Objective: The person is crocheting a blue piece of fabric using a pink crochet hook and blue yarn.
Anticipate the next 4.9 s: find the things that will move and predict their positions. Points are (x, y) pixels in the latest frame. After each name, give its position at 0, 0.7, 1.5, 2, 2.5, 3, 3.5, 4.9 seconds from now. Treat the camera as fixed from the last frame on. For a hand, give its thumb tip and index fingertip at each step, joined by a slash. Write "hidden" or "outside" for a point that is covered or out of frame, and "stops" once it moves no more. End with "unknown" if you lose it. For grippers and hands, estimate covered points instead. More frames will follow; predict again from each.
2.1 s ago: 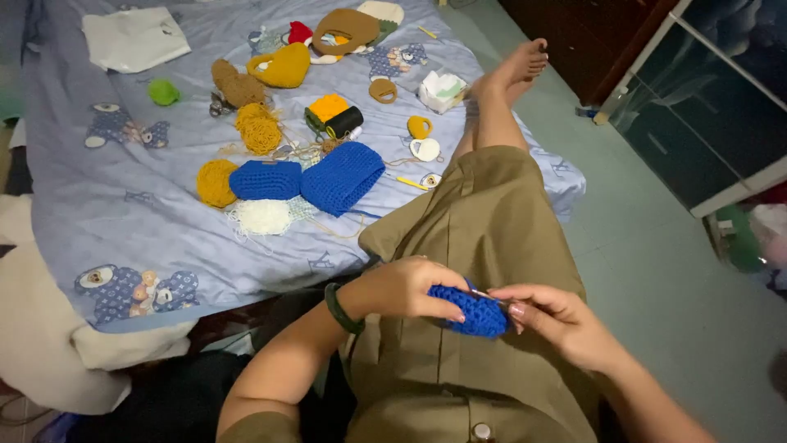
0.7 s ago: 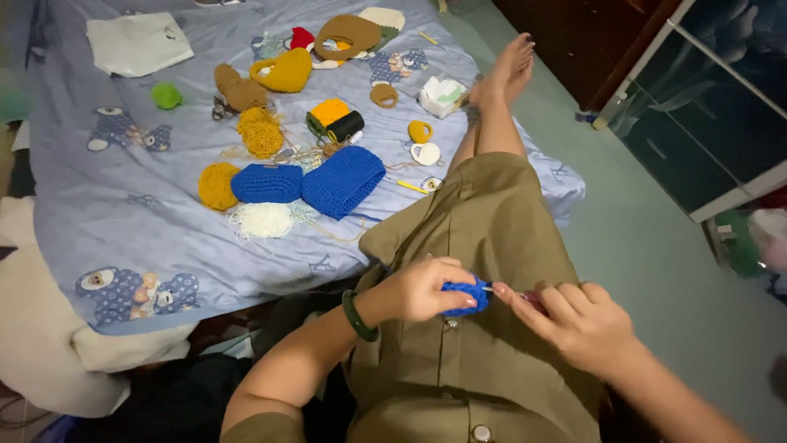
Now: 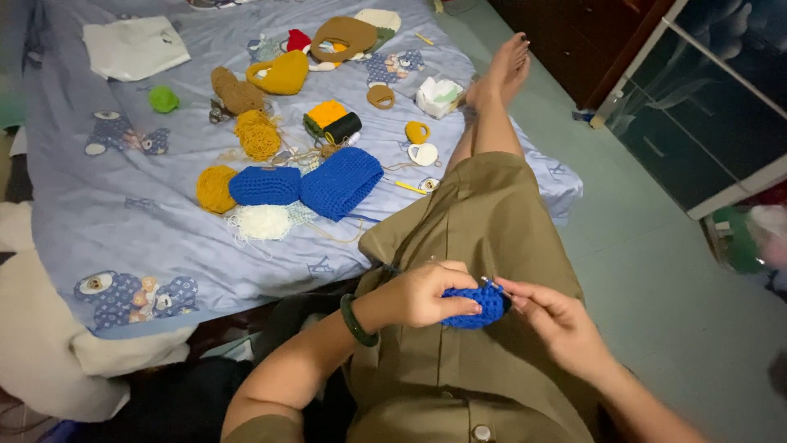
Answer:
small round blue crochet piece: (475, 306) (489, 290) (463, 314) (476, 322) (479, 314) (465, 294) (467, 275) (467, 253)
pink crochet hook: (512, 297) (519, 294) (518, 309) (532, 318) (524, 305) (502, 291) (494, 266) (507, 286)
left hand: (477, 309)/(476, 306) (497, 304)/(487, 251) (462, 327)/(453, 314) (481, 338)/(458, 320) (465, 325)/(465, 311) (468, 296)/(463, 292) (473, 279)/(467, 273) (477, 276)/(485, 248)
right hand: (517, 302)/(497, 285) (519, 297)/(507, 284) (520, 315)/(524, 310) (532, 322)/(510, 300) (524, 312)/(504, 284) (550, 310)/(498, 288) (503, 284)/(491, 280) (511, 299)/(500, 277)

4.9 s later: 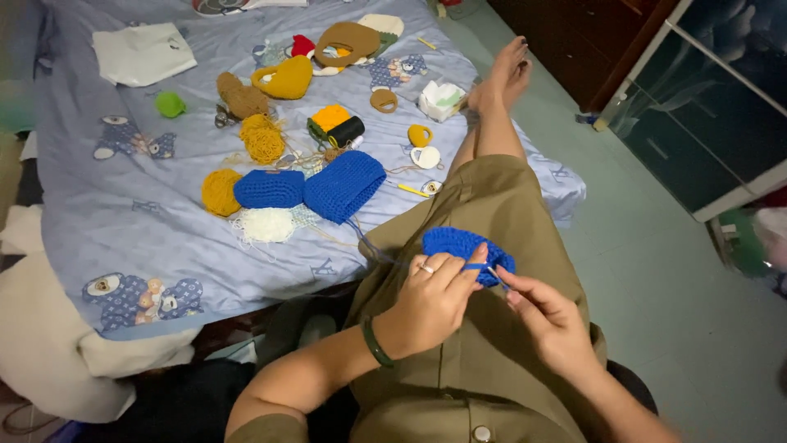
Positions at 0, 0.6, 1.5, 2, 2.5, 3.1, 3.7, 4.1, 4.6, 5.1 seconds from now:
small round blue crochet piece: (467, 253) (467, 309) (455, 331) (485, 321) (482, 314) (480, 303) (480, 316) (478, 309) (463, 304) (468, 307)
pink crochet hook: (508, 287) (522, 300) (530, 308) (526, 310) (530, 269) (510, 280) (509, 278) (496, 259) (470, 248) (474, 276)
left hand: (478, 277)/(485, 248) (479, 313)/(460, 303) (464, 327)/(454, 312) (491, 343)/(463, 319) (487, 293)/(472, 296) (471, 283)/(465, 288) (486, 297)/(467, 302) (477, 280)/(460, 296) (456, 271)/(442, 295) (460, 300)/(443, 318)
right hand: (512, 299)/(501, 278) (521, 301)/(526, 303) (528, 312)/(540, 316) (528, 310)/(521, 303) (507, 280)/(491, 282) (477, 329)/(490, 294) (461, 332)/(479, 298) (461, 328)/(485, 302) (487, 294)/(487, 311) (485, 309)/(493, 325)

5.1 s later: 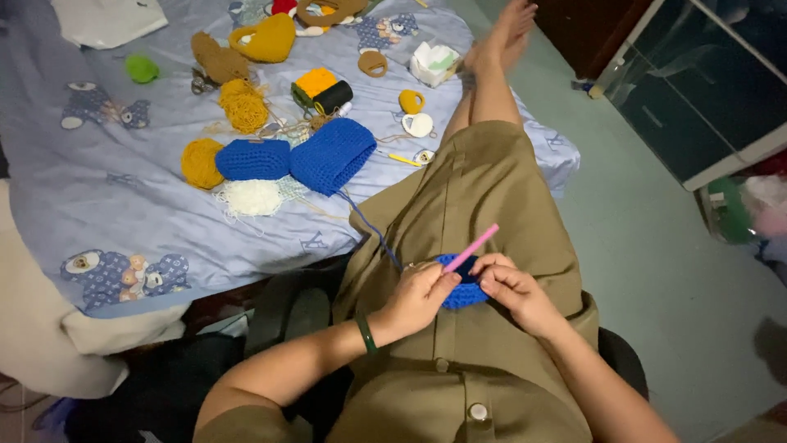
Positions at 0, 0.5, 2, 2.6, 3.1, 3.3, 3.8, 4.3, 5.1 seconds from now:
small round blue crochet piece: (462, 282) (461, 278) (470, 278) (468, 278) (458, 279) (453, 284) (452, 287) (449, 287) (454, 266)
pink crochet hook: (470, 250) (483, 263) (461, 240) (455, 226) (443, 235) (441, 240) (435, 244) (435, 242) (435, 232)
left hand: (455, 274)/(437, 293) (468, 292)/(445, 294) (449, 263)/(433, 283) (441, 251)/(452, 264) (449, 274)/(443, 278) (447, 278)/(447, 280) (439, 280)/(441, 286) (440, 279)/(440, 287) (454, 271)/(447, 275)
right hand: (480, 283)/(488, 299) (475, 296)/(483, 301) (501, 285)/(501, 291) (480, 294)/(485, 266) (466, 294)/(468, 259) (461, 297)/(461, 264) (458, 304)/(468, 264) (459, 300)/(465, 272) (470, 275)/(470, 258)

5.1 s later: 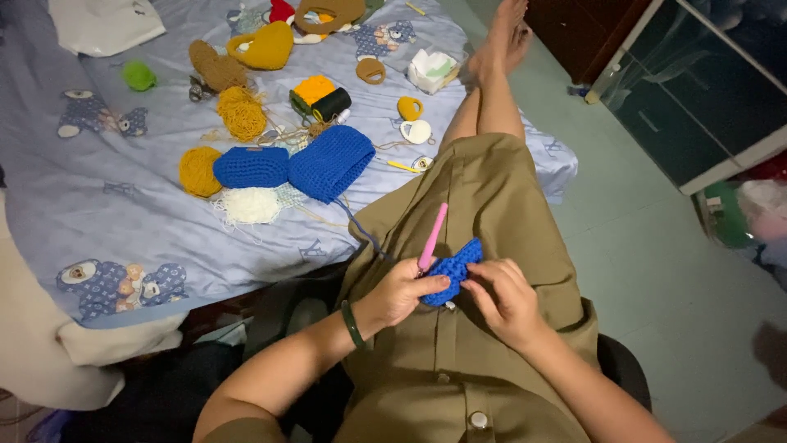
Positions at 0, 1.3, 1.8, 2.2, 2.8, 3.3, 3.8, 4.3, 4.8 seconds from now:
small round blue crochet piece: (451, 273) (454, 272) (455, 276) (455, 277) (454, 254) (448, 256) (428, 224) (452, 260) (448, 269)
pink crochet hook: (432, 239) (447, 263) (417, 261) (426, 272) (406, 263) (406, 258) (437, 258) (421, 242) (415, 247)
left hand: (451, 278)/(444, 282) (463, 294)/(464, 286) (449, 268)/(426, 288) (453, 274)/(430, 297) (443, 260)/(431, 282) (439, 257)/(419, 282) (435, 251)/(419, 262) (443, 243)/(427, 273) (432, 245)/(419, 281)
right hand: (467, 282)/(467, 265) (470, 285)/(478, 279) (459, 300)/(466, 291) (453, 307)/(455, 297) (460, 314)/(483, 284) (452, 300)/(453, 278) (437, 298)/(440, 263) (453, 292)/(449, 277) (429, 325)/(455, 279)

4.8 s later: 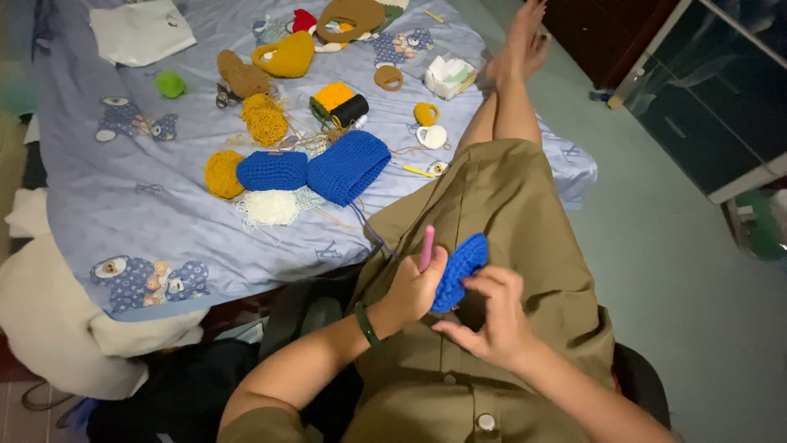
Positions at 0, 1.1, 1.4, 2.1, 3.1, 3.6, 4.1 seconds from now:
small round blue crochet piece: (459, 271) (470, 298) (464, 291) (463, 263) (478, 267) (475, 271) (471, 277)
pink crochet hook: (427, 249) (491, 242) (483, 224) (449, 204) (454, 225) (468, 246) (473, 252)
left hand: (443, 248)/(430, 283) (463, 275)/(454, 292) (461, 264)/(466, 275) (458, 250)/(453, 248) (465, 276)/(459, 261) (462, 294)/(453, 270) (457, 291)/(449, 273)
right hand: (439, 326)/(465, 281) (467, 310)/(491, 305) (455, 318)/(483, 252) (492, 267)/(488, 259) (474, 280)/(497, 244) (468, 292)/(498, 253) (467, 296)/(488, 280)

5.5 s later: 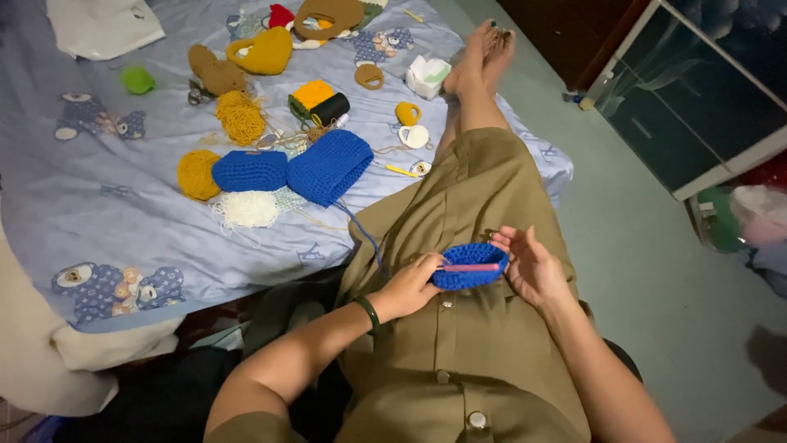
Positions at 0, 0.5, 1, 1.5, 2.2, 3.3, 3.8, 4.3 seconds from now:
small round blue crochet piece: (470, 266) (469, 268) (464, 266) (463, 273) (467, 270) (452, 283) (458, 281) (466, 285)
pink crochet hook: (470, 267) (472, 275) (479, 293) (463, 319) (468, 321) (486, 268) (484, 271) (508, 271)
left hand: (447, 290)/(441, 268) (444, 289)/(442, 268) (456, 295)/(444, 269) (442, 287)/(440, 270) (443, 285)/(443, 278) (459, 289)/(479, 241) (472, 296)/(481, 248) (461, 302)/(482, 252)
right hand: (532, 226)/(503, 229) (510, 235)/(496, 230) (474, 281)/(473, 278) (473, 286)/(471, 285) (500, 258)/(484, 265) (500, 288)/(483, 267) (495, 282)/(475, 257) (513, 281)/(495, 256)

